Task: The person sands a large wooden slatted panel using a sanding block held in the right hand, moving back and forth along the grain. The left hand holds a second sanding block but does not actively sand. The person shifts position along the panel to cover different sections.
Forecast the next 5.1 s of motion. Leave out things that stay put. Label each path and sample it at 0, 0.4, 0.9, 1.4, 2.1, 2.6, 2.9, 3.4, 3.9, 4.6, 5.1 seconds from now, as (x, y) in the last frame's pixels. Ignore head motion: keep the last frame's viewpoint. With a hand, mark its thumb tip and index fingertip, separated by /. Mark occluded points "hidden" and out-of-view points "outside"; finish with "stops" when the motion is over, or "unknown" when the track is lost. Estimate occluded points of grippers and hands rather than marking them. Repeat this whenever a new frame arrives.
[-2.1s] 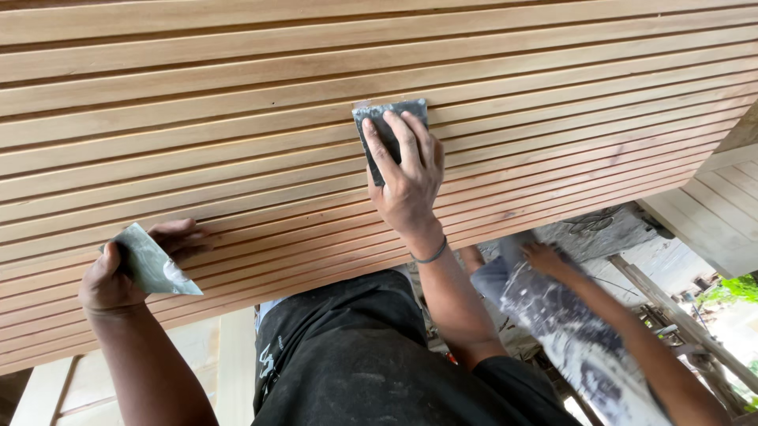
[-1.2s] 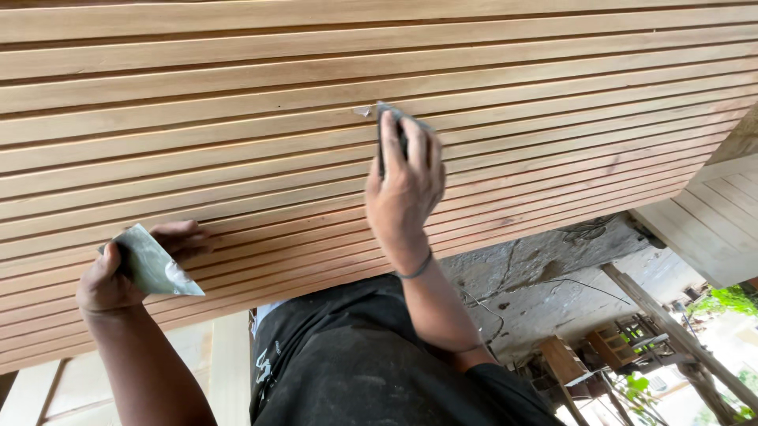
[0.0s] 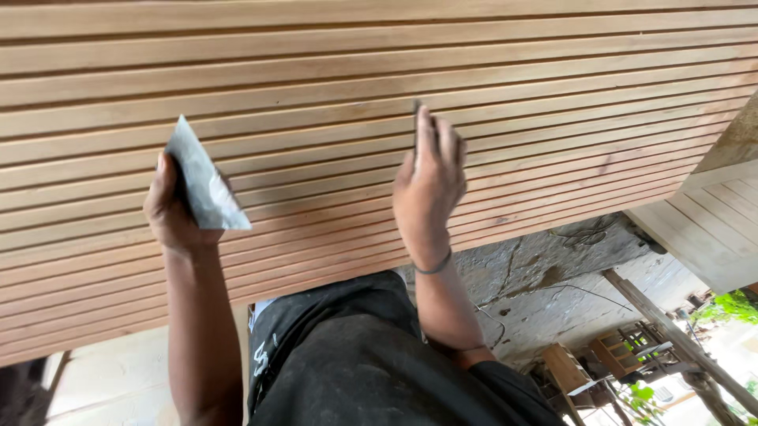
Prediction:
small metal putty scraper: (418, 133) (319, 162) (370, 163) (411, 165) (502, 323) (574, 404) (509, 396) (331, 180) (287, 89) (290, 83) (295, 76)
large metal scraper plate with putty: (204, 181) (206, 197) (235, 219) (247, 228) (414, 250) (436, 395) (389, 377) (94, 254) (65, 151) (72, 178) (58, 169)
left hand: (155, 161)/(180, 149) (170, 173)/(207, 176) (202, 199)/(238, 193) (214, 211)/(248, 202) (371, 255)/(389, 230) (407, 412)/(426, 398) (361, 390)/(382, 382) (48, 264)/(49, 242) (30, 152)/(52, 138) (18, 174)/(62, 152) (8, 171)/(54, 154)
right hand: (414, 151)/(425, 109) (326, 177)/(312, 142) (360, 175)/(337, 156) (395, 180)/(387, 174) (511, 320)/(485, 315) (574, 409)/(540, 424) (509, 408)/(471, 414) (344, 179)/(310, 159) (294, 105)/(263, 77) (290, 102)/(258, 74) (298, 103)/(267, 74)

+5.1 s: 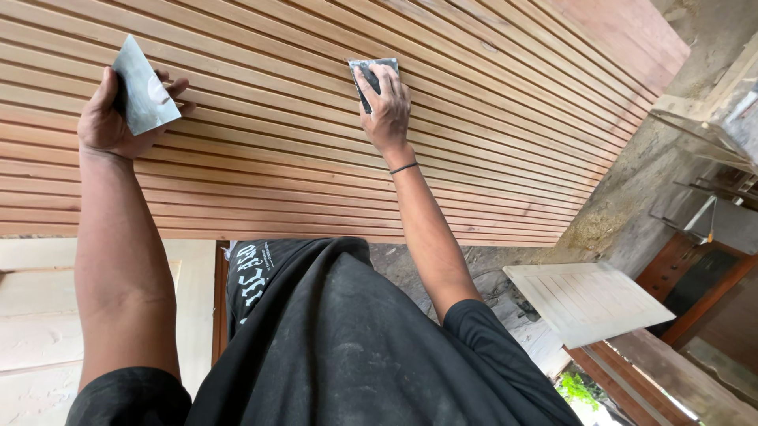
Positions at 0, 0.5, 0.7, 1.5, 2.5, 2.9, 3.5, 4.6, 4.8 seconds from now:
small metal putty scraper: (373, 80) (383, 81) (381, 81) (362, 106) (350, 83) (335, 79) (369, 149) (365, 81) (362, 78)
large metal scraper plate with putty: (142, 90) (149, 99) (157, 104) (167, 101) (163, 98) (173, 100) (312, 114) (239, 127) (241, 125)
left hand: (101, 76)/(144, 77) (108, 79)/(155, 78) (120, 84)/(163, 80) (128, 76)/(174, 72) (126, 74)/(171, 71) (135, 79)/(181, 77) (281, 95)/(296, 86) (223, 102)/(244, 103) (224, 100)/(244, 103)
right hand: (364, 100)/(357, 73) (380, 95)/(379, 66) (368, 87)/(377, 64) (357, 112)/(351, 81) (349, 95)/(347, 71) (327, 96)/(338, 67) (366, 155)/(354, 131) (367, 84)/(356, 75) (368, 84)/(358, 78)

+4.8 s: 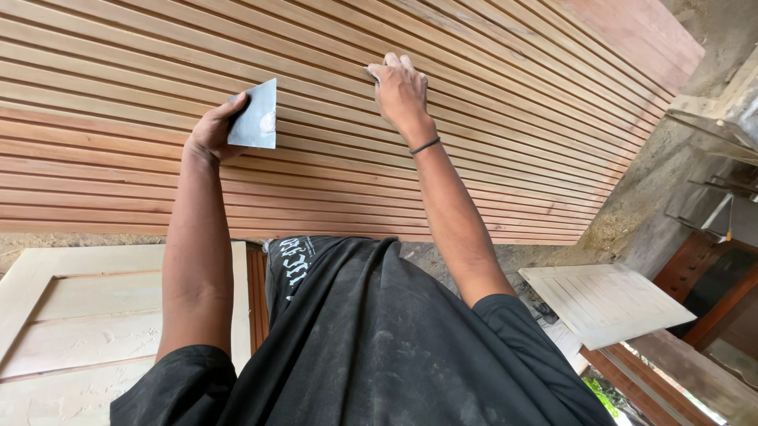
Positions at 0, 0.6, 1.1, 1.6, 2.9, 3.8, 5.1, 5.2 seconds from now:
small metal putty scraper: (374, 73) (391, 98) (381, 183) (429, 206) (515, 274) (451, 244) (367, 137) (369, 137)
large metal scraper plate with putty: (256, 117) (274, 111) (316, 132) (354, 196) (402, 201) (336, 213) (205, 131) (210, 134)
left hand: (241, 92)/(260, 96) (250, 98)/(271, 89) (290, 121)/(302, 115) (339, 184)/(348, 200) (373, 204)/(366, 185) (308, 215)/(303, 239) (182, 114)/(213, 109) (186, 116)/(216, 111)
right hand: (380, 79)/(370, 73) (394, 104)/(377, 86) (385, 190)/(374, 169) (427, 225)/(409, 214) (511, 270)/(520, 268) (436, 265)/(419, 254) (360, 145)/(358, 125) (360, 145)/(359, 125)

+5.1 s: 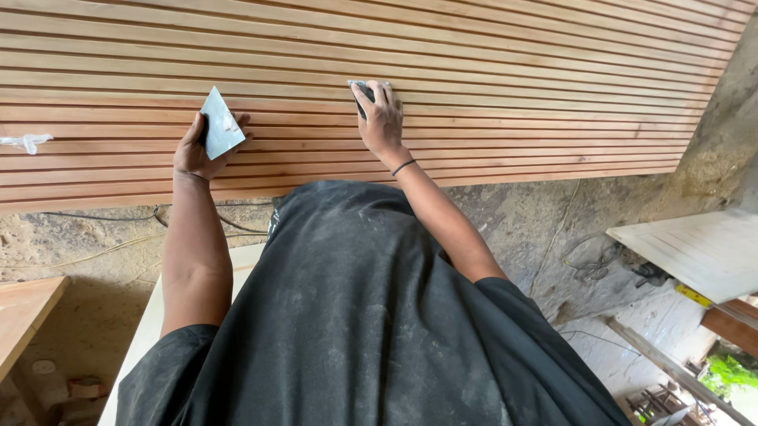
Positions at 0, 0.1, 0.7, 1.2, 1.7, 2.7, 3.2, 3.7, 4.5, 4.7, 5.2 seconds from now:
small metal putty scraper: (366, 96) (369, 96) (370, 91) (362, 96) (389, 112) (397, 108) (374, 107) (375, 85) (379, 80) (363, 80) (389, 71)
large metal scraper plate with putty: (219, 125) (223, 127) (229, 127) (235, 129) (235, 131) (239, 128) (242, 128) (245, 128) (246, 132) (246, 129) (245, 136)
left hand: (195, 113)/(221, 104) (198, 114)/(225, 105) (207, 116)/(233, 109) (214, 116)/(241, 110) (213, 116)/(240, 110) (219, 113)/(244, 106) (222, 114)/(249, 106) (226, 115)/(249, 108) (226, 117)/(250, 112) (226, 115)/(255, 112) (226, 121)/(253, 115)
right hand: (361, 106)/(354, 86) (361, 107)/(356, 85) (372, 99)/(359, 91) (361, 104)/(356, 87) (391, 116)/(378, 100) (397, 107)/(388, 93) (375, 114)/(368, 99) (373, 94)/(365, 71) (379, 86)/(373, 69) (361, 87)/(356, 71) (390, 79)/(379, 56)

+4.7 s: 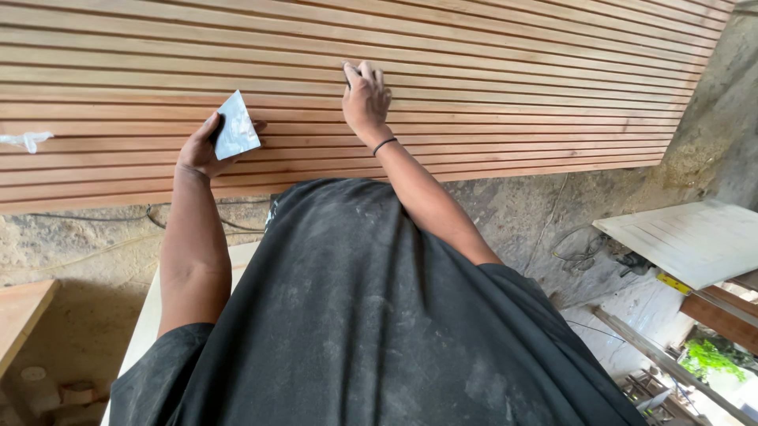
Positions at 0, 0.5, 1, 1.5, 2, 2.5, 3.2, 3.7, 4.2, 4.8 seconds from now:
small metal putty scraper: (352, 76) (377, 66) (379, 58) (396, 60) (369, 66) (375, 64) (372, 62) (365, 56) (377, 65) (382, 65)
right hand: (350, 84)/(345, 67) (378, 74)/(367, 52) (380, 73)/(370, 50) (396, 62)/(384, 46) (369, 67)/(363, 57) (374, 73)/(366, 49) (378, 71)/(363, 55) (367, 63)/(365, 47) (377, 74)/(366, 52) (376, 79)/(368, 49)

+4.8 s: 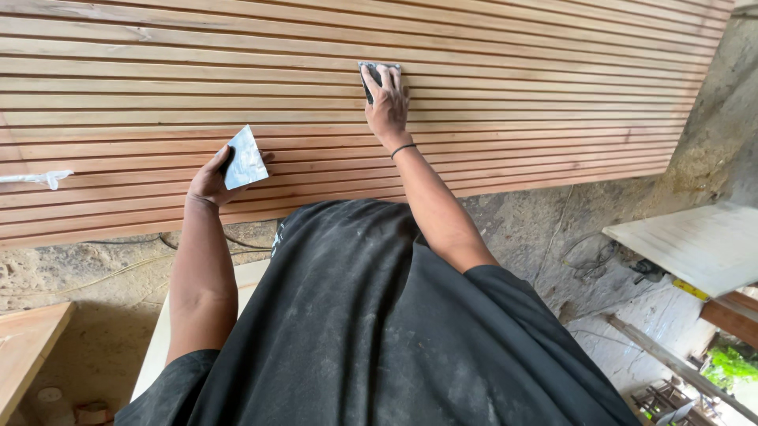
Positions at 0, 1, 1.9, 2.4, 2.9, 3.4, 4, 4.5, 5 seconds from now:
small metal putty scraper: (378, 79) (349, 75) (422, 183) (449, 201) (447, 214) (531, 236) (478, 233) (393, 197) (382, 108)
large metal scraper plate with putty: (244, 160) (243, 163) (361, 142) (349, 164) (399, 181) (395, 156) (365, 187) (299, 155) (165, 124)
left hand: (226, 144)/(250, 139) (226, 145)/(250, 140) (328, 127)/(333, 121) (324, 148)/(333, 158) (386, 172)/(377, 190) (362, 151)/(357, 133) (324, 179)/(332, 176) (245, 161)/(249, 149) (146, 114)/(161, 109)
right hand: (373, 93)/(363, 65) (350, 80)/(344, 70) (426, 193)/(417, 170) (444, 220)/(425, 204) (442, 232)/(424, 216) (525, 243)/(528, 223) (470, 242)/(463, 230) (391, 223)/(366, 211) (388, 109)/(379, 89)

